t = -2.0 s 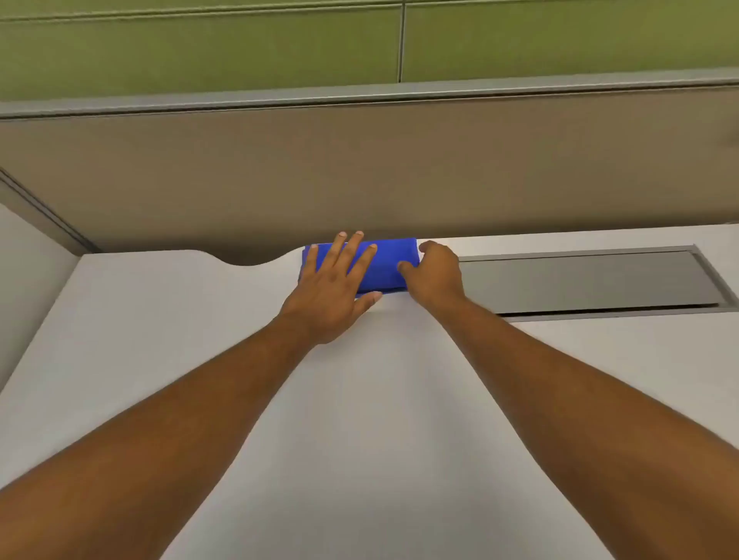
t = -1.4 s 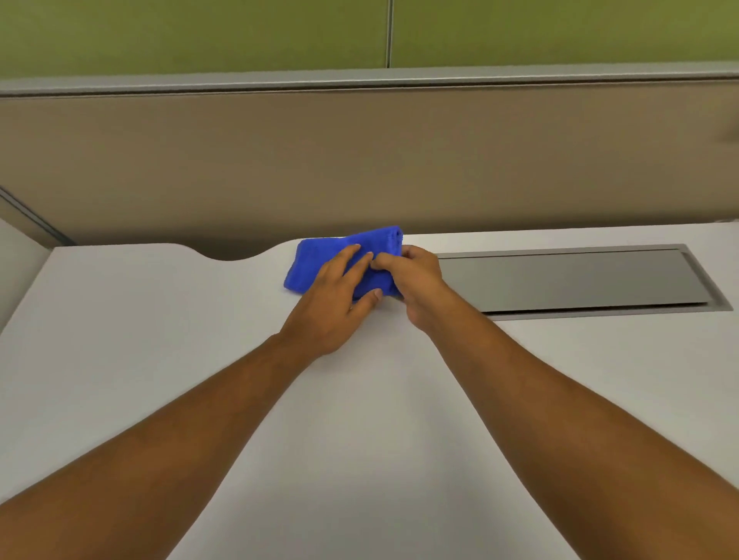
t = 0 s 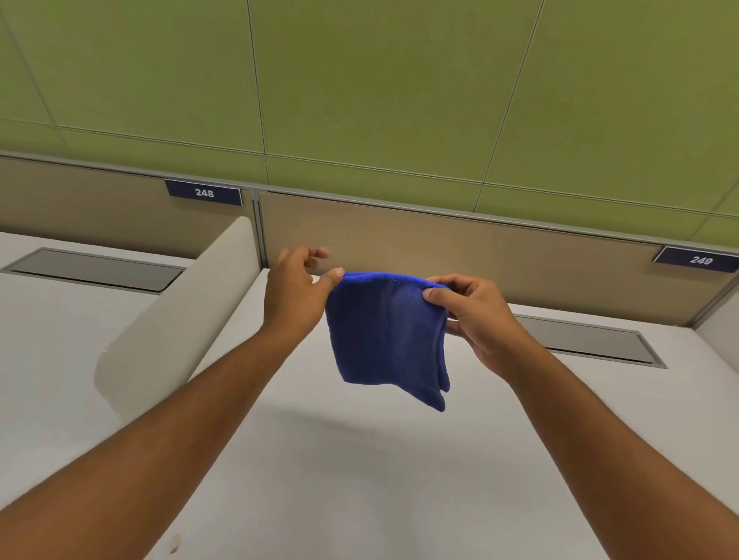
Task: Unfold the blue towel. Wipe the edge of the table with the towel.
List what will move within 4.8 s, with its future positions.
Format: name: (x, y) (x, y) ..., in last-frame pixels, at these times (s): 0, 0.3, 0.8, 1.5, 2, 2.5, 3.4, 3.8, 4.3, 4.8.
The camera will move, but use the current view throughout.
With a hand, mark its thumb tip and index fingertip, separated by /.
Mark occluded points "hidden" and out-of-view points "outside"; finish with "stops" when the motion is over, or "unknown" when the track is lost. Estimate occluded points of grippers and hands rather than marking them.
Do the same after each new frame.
blue towel: (387, 333) (347, 385) (321, 353) (288, 456) outside outside (209, 537) (141, 546) (180, 523) outside
left hand: (338, 268)/(329, 258) (390, 327)/(378, 307) (328, 299)/(329, 291) (224, 456)/(216, 454) outside outside outside outside outside outside
right hand: (426, 295)/(421, 290) (378, 304)/(386, 305) (367, 343)/(372, 293) (346, 420)/(335, 416) (274, 468)/(250, 481) outside outside/(159, 557) outside outside/(118, 529) outside

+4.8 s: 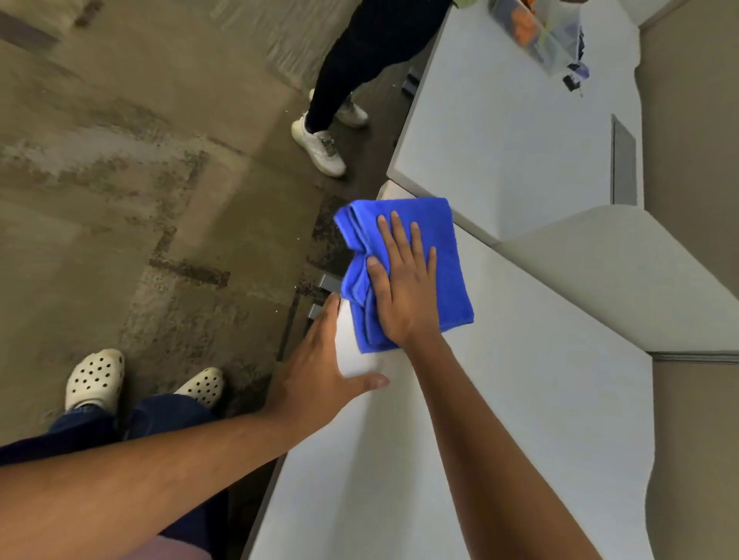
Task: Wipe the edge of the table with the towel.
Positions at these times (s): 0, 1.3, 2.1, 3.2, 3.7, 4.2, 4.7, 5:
blue towel: (405, 271) (396, 245) (401, 269) (436, 288) (407, 235) (402, 226) (418, 289) (410, 249)
left hand: (392, 377)/(343, 285) (388, 392)/(340, 284) (385, 400)/(354, 288) (383, 395)/(341, 299) (381, 396)/(339, 296) stops
right hand: (374, 256)/(385, 220) (359, 236)/(379, 194) (375, 254)/(399, 223) (413, 263)/(446, 245) (387, 213)/(406, 186) (373, 210)/(387, 177) (411, 258)/(443, 244) (383, 230)/(414, 206)

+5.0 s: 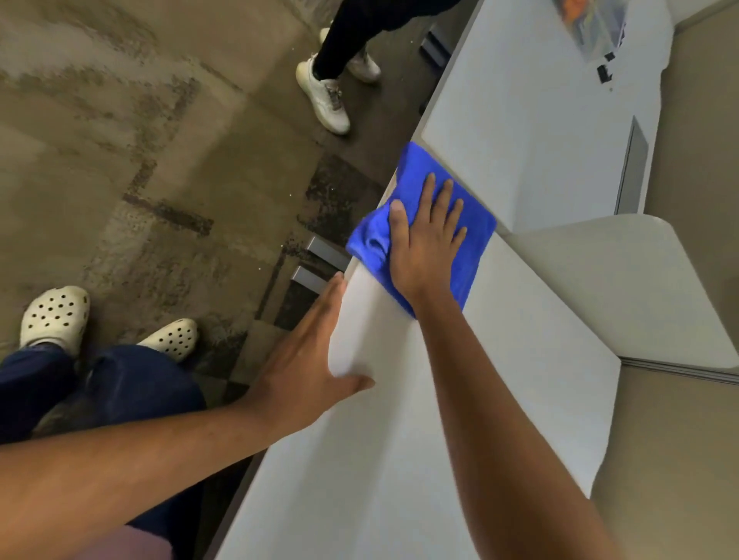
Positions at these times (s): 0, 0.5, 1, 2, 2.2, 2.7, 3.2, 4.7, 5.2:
blue towel: (425, 229) (420, 210) (432, 236) (411, 298) (440, 222) (401, 213) (401, 181) (411, 183) (398, 175)
left hand: (378, 377)/(344, 270) (378, 378)/(343, 274) (378, 373)/(343, 273) (370, 375)/(339, 280) (378, 370)/(335, 273) (362, 368)/(376, 324) (340, 411)/(357, 375) (323, 399)/(355, 381) (324, 395)/(355, 375)
right hand: (401, 204)/(436, 182) (402, 175)/(428, 148) (411, 211)/(435, 187) (389, 288)/(399, 245) (425, 201)/(439, 176) (370, 207)/(362, 194) (375, 158)/(397, 181) (392, 164)/(410, 144) (370, 161)/(393, 180)

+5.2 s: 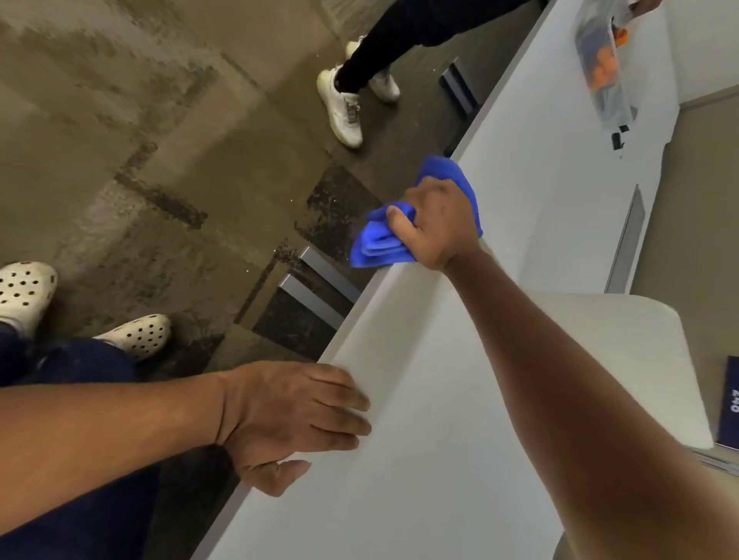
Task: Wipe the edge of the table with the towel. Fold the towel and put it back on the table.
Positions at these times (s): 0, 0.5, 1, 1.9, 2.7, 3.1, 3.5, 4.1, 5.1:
blue towel: (418, 219) (380, 282) (421, 233) (413, 264) (462, 276) (434, 242) (396, 298) (440, 245) (422, 362)
left hand: (308, 452)/(342, 427) (306, 448)/(349, 424) (305, 449)/(344, 427) (304, 452)/(342, 426) (299, 445)/(339, 432) (295, 454)/(332, 436) (303, 449)/(344, 436) (295, 453)/(335, 435) (448, 315)/(442, 299)
right hand: (392, 201)/(412, 223) (346, 296)/(353, 303) (405, 239)/(396, 214) (381, 254)/(373, 236) (459, 240)/(472, 240) (413, 206)/(437, 188) (354, 292)/(356, 262) (423, 218)/(442, 194) (461, 342)/(457, 325)

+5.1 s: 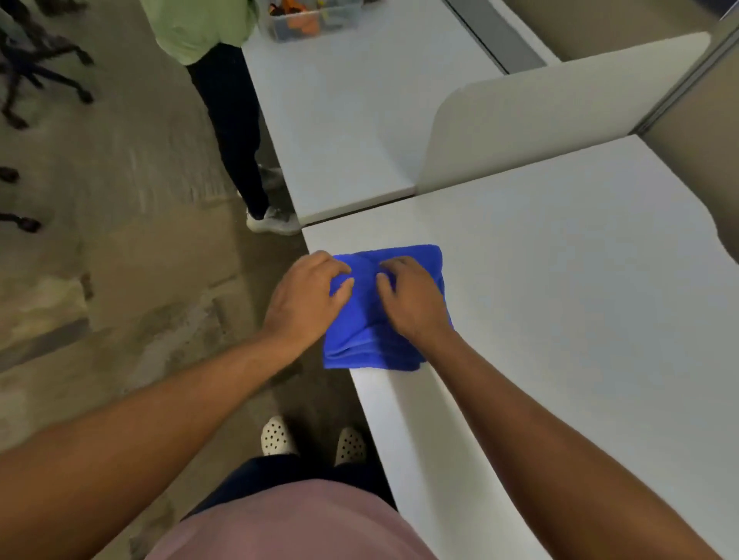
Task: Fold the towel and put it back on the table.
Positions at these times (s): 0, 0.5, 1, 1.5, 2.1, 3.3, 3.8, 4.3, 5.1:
blue towel: (381, 307) (387, 308) (423, 191) (398, 266) (403, 277) (404, 279) (486, 346) (671, 397) outside
left hand: (349, 279)/(344, 274) (338, 255)/(335, 255) (377, 155)/(377, 150) (340, 251)/(347, 243) (390, 228)/(397, 221) (383, 257)/(404, 252) (473, 293)/(495, 300) (623, 336)/(652, 349) outside
right hand: (383, 274)/(383, 264) (429, 256)/(430, 248) (492, 209)/(496, 189) (402, 335)/(407, 321) (445, 300)/(464, 299) (420, 309)/(436, 288) (511, 389)/(516, 372) (710, 452)/(712, 436) outside

